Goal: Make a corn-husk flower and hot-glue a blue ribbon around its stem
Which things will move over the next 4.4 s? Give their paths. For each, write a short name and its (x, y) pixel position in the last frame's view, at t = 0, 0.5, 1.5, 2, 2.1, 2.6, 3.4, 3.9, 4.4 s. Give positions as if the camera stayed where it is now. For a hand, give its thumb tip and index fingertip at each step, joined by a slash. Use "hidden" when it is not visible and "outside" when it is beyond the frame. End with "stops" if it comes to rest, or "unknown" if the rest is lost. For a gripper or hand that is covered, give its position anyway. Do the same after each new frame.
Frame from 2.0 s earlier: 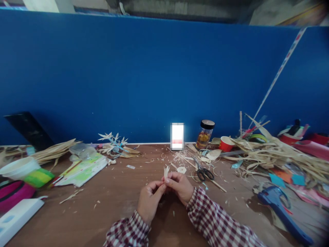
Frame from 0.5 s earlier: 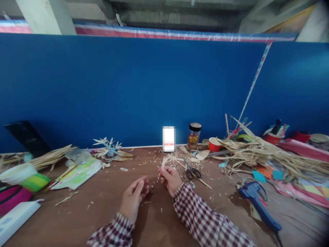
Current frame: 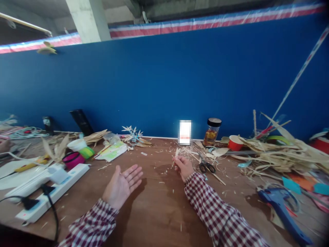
small corn-husk flower: (177, 154) (174, 154) (163, 159) (119, 146) (117, 145) (159, 150) (167, 160) stops
black-handled scissors: (205, 165) (205, 165) (205, 165) (205, 165) (205, 165) (205, 165) (200, 163) (203, 163) (196, 161)
left hand: (122, 165)/(137, 166) (155, 174)/(157, 170) (166, 167)/(166, 166) (123, 152)/(123, 151) (121, 150)/(121, 150) (162, 158)/(161, 156) (167, 166)/(168, 164) (167, 166)/(167, 166) (166, 167)/(166, 166)
right hand: (174, 158)/(174, 160) (172, 161)/(173, 158) (166, 169)/(164, 173) (165, 216)/(175, 224) (165, 245)/outside (166, 233)/(162, 218) (201, 164)/(202, 166) (207, 166)/(205, 164) (202, 165)/(200, 162)

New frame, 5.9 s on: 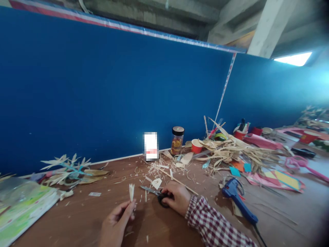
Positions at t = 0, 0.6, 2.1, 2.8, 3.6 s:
black-handled scissors: (158, 195) (159, 195) (159, 203) stops
flat corn-husk piece: (187, 158) (187, 158) hidden (187, 146) hidden
right hand: (165, 202)/(163, 195) (165, 201)/(163, 194) (189, 158)/(187, 154) (190, 145)/(189, 141) unknown

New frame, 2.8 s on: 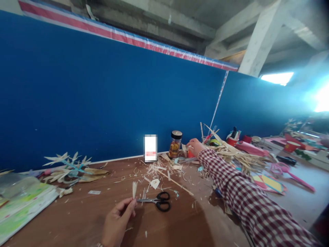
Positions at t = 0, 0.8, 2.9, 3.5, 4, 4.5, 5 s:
light blue ribbon: hidden hidden (200, 105) (172, 134) (162, 225) (147, 218) (144, 222)
flat corn-husk piece: (185, 149) hidden (188, 160) stops

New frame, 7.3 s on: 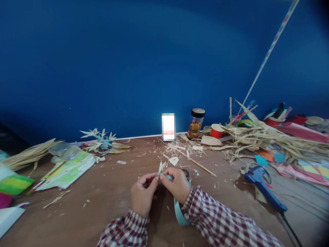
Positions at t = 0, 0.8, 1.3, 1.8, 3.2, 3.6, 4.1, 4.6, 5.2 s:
left hand: (159, 178)/(158, 174) (159, 184)/(163, 171) (156, 182)/(162, 172) (156, 177)/(159, 170) (160, 179)/(161, 177) (162, 179)/(162, 179) (160, 178)/(160, 178) (161, 179)/(162, 177) (160, 179)/(158, 171)

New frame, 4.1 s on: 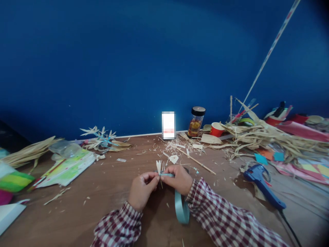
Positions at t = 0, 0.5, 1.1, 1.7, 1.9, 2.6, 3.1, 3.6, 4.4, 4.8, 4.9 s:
small corn-husk flower: (159, 169) (159, 169) (159, 170) (154, 169) (154, 169) (149, 167) (154, 168) (157, 170) (145, 164) stops
light blue ribbon: (179, 208) (179, 208) (179, 209) (174, 209) (189, 206) (188, 170) (190, 169) stops
left hand: (160, 176)/(160, 176) (161, 177)/(161, 174) (160, 177)/(158, 169) (158, 175)/(152, 164) (157, 175)/(152, 164) (151, 173)/(147, 162) (157, 175)/(151, 162) (157, 173)/(156, 171) (145, 167)/(145, 165) stops
right hand: (162, 177)/(164, 180) (164, 178)/(164, 180) (163, 180)/(163, 182) (163, 178)/(166, 183) (170, 177)/(170, 175) (202, 161)/(196, 148) (158, 175)/(158, 174) (159, 182)/(160, 179) (170, 178)/(164, 176) (174, 178)/(167, 182) (172, 181)/(165, 184)

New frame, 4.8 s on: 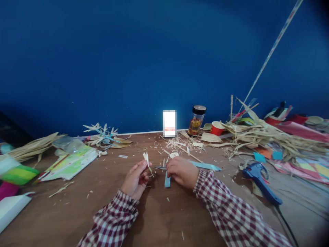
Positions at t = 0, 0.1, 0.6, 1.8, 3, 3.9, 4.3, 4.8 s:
small corn-husk flower: (147, 160) (146, 160) (146, 160) (154, 160) (157, 160) (158, 160) (162, 159) (156, 156)
light blue ribbon: (192, 163) (190, 163) (190, 162) (182, 166) stops
blue hot glue gun: (259, 177) (259, 177) (259, 177) (259, 177) (259, 177) (285, 179) (322, 166) (214, 161)
left hand: (147, 163)/(147, 162) (147, 163)/(147, 162) (147, 163)/(147, 162) (154, 166)/(156, 163) (160, 170)/(159, 168) (163, 174)/(160, 168) (162, 173)/(160, 169) (155, 167)/(155, 166)
right hand: (174, 174)/(167, 177) (173, 176)/(165, 180) (166, 172)/(164, 173) (158, 175)/(158, 179) (225, 207)/(217, 200) (296, 195)/(296, 186) (317, 189)/(312, 173) (215, 168)/(209, 173)

